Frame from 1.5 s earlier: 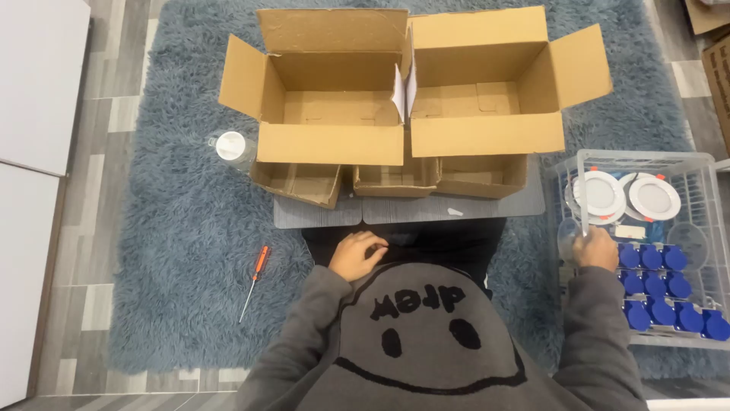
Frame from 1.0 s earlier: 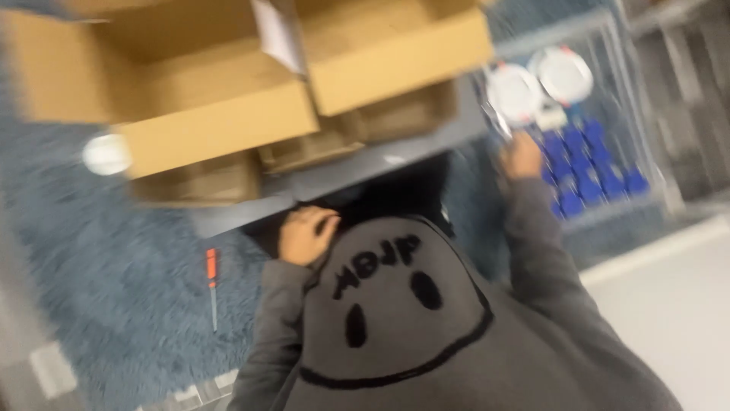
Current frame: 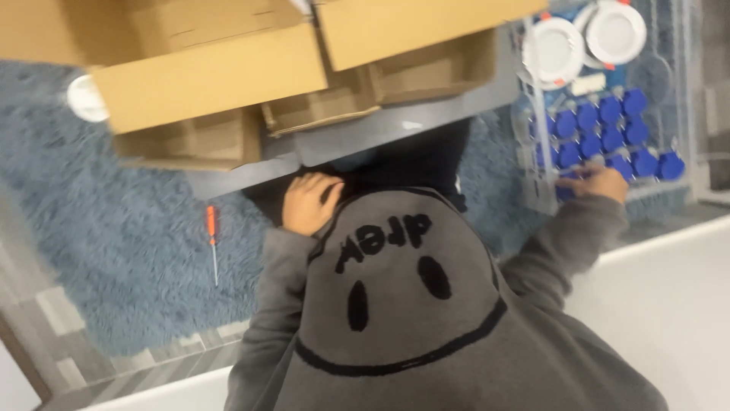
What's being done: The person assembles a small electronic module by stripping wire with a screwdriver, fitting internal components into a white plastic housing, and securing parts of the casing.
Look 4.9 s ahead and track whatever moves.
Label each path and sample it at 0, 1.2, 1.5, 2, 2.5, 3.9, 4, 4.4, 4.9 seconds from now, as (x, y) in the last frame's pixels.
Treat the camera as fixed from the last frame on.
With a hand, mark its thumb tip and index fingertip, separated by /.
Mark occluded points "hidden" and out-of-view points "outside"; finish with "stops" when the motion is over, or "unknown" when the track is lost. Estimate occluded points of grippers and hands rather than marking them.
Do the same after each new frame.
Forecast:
white and blue socket module: (592, 174) (339, 149) (325, 149) (323, 154) (319, 163) stops
left hand: (340, 186)/(337, 183) (258, 164)/(257, 165) (321, 167)/(309, 145) (318, 158)/(317, 142) (324, 156)/(320, 141) (320, 165)/(331, 149) (315, 165)/(328, 152) (324, 153)/(316, 147) (314, 118)/(305, 120)
right hand: (561, 187)/(576, 175) (363, 150)/(355, 126) (354, 145)/(346, 120) (342, 169)/(335, 129) (338, 166)/(335, 134) stops

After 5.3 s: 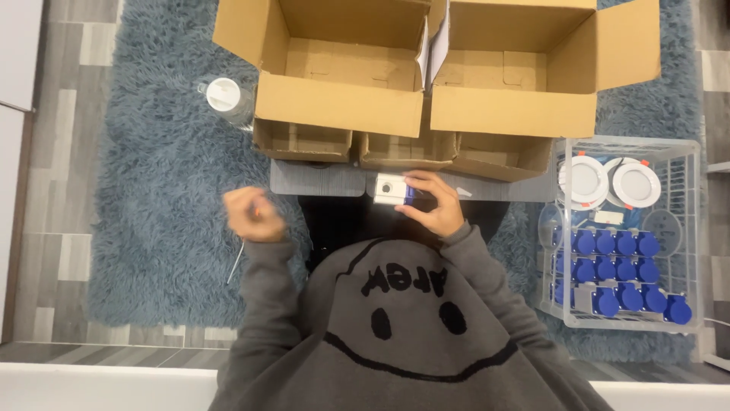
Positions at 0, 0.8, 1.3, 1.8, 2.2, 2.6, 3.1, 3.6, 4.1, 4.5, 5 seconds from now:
orange-handled screwdriver: (242, 249) (218, 214) (385, 233) (497, 206) (495, 206) (489, 204) (485, 203) (477, 202) (476, 203) (474, 205) (472, 207)
left hand: (256, 191)/(264, 190) (229, 201)/(211, 198) (399, 255)/(419, 238) (406, 213)/(399, 188) (412, 197)/(409, 177) (411, 197)/(409, 173) stops
right hand: (396, 207)/(405, 180) (441, 224)/(446, 209) (420, 257)/(423, 223) (547, 212)/(542, 203) (545, 210)/(538, 203) (540, 208)/(533, 201) (533, 204)/(527, 196) (501, 211)/(505, 195) (504, 209)/(507, 200) (506, 203)/(504, 197) (508, 197)/(500, 194)

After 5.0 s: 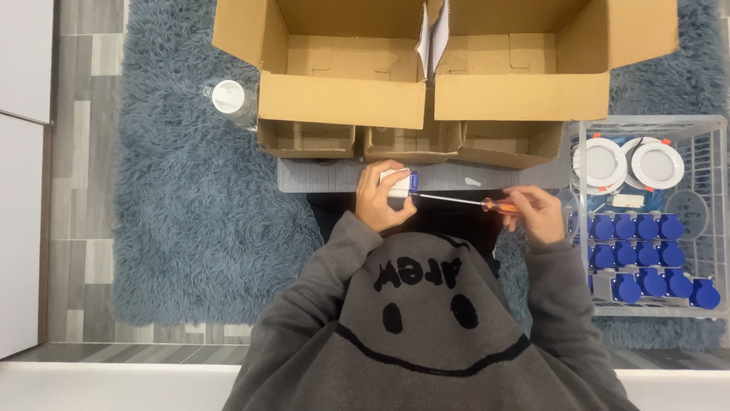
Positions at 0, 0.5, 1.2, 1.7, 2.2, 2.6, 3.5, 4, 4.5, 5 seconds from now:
orange-handled screwdriver: (479, 203) (479, 199) (482, 201) (482, 201) (483, 200) (485, 201) (482, 202) (487, 202) (494, 206) (491, 212)
left hand: (410, 194)/(409, 171) (410, 194)/(408, 171) (410, 194)/(408, 171) (411, 194)/(409, 171) (411, 195)/(409, 172) (411, 195)/(409, 171) (410, 194)/(407, 172) (413, 191)/(408, 170) (420, 196)/(421, 192) (424, 207)/(426, 199)
right hand: (516, 192)/(508, 188) (531, 187)/(506, 190) (516, 196)/(511, 195) (532, 188)/(509, 192) (511, 205)/(511, 189) (512, 202)/(516, 191) (518, 201)/(507, 195) (511, 212)/(515, 200) (522, 213)/(523, 201) (517, 221)/(518, 208)

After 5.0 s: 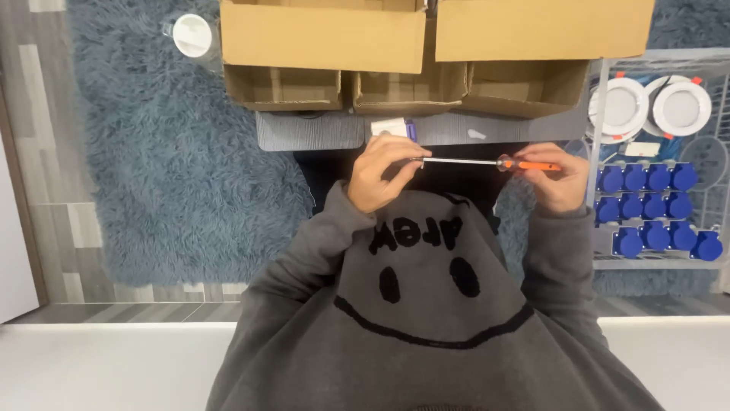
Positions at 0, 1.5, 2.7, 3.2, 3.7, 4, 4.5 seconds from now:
white and blue socket module: (392, 130) (392, 130) (392, 130) (392, 130) (401, 147) (406, 142) (402, 146)
orange-handled screwdriver: (496, 163) (525, 167) (540, 157) (539, 151) (522, 153) (518, 158) (503, 163)
left hand: (422, 162)/(424, 153) (402, 158)/(401, 155) (299, 108)/(304, 97) (362, 136)/(366, 124) (409, 157)/(414, 121) (405, 161)/(420, 143) (418, 165)/(416, 149)
right hand: (525, 173)/(527, 158) (557, 182)/(564, 167) (571, 172)/(578, 157) (571, 169)/(576, 153) (580, 162)/(572, 148) (573, 161)/(570, 154) (551, 164)/(550, 157)

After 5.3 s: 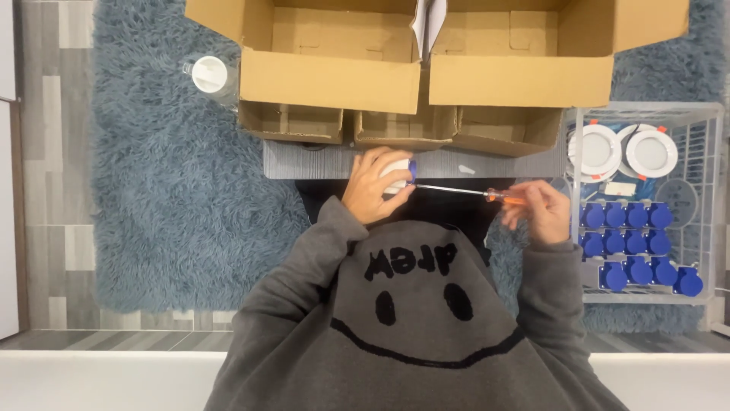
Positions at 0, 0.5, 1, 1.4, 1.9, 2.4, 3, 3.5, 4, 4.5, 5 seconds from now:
right hand: (535, 186)/(517, 186) (530, 188)/(510, 182) (507, 199)/(515, 187) (519, 186)/(516, 178) (525, 181)/(506, 180) (517, 183)/(499, 188) (512, 189)/(502, 197) (525, 183)/(504, 184) (501, 212)/(504, 185) (508, 214)/(510, 195) (521, 188)/(510, 191)

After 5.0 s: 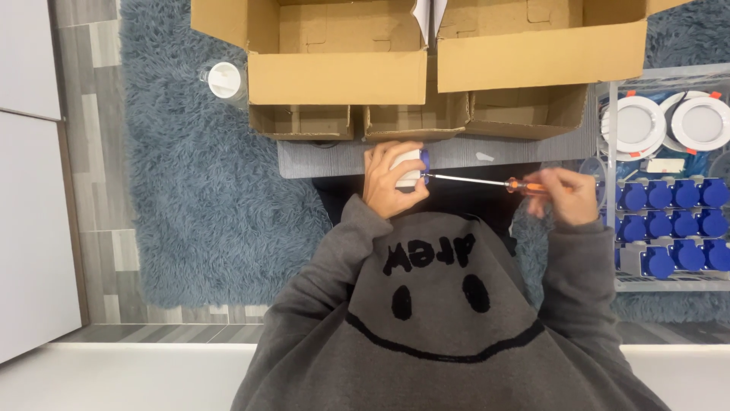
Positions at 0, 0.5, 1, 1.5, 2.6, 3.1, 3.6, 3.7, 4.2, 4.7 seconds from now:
orange-handled screwdriver: (505, 184) (508, 182) (518, 175) (528, 171) (519, 172) (515, 176) (512, 172) (512, 172) (508, 174) (507, 175)
left hand: (422, 180)/(424, 169) (424, 178)/(424, 169) (421, 165)/(423, 162) (347, 128)/(340, 129) (428, 176)/(428, 168) stops
right hand: (543, 174)/(531, 177) (539, 194)/(539, 180) (556, 183)/(554, 171) (564, 183)/(560, 168) (579, 171)/(566, 164) (573, 172)/(560, 166) (564, 167)/(555, 160) (565, 165)/(554, 160) (540, 183)/(545, 170) (545, 173)/(541, 165)

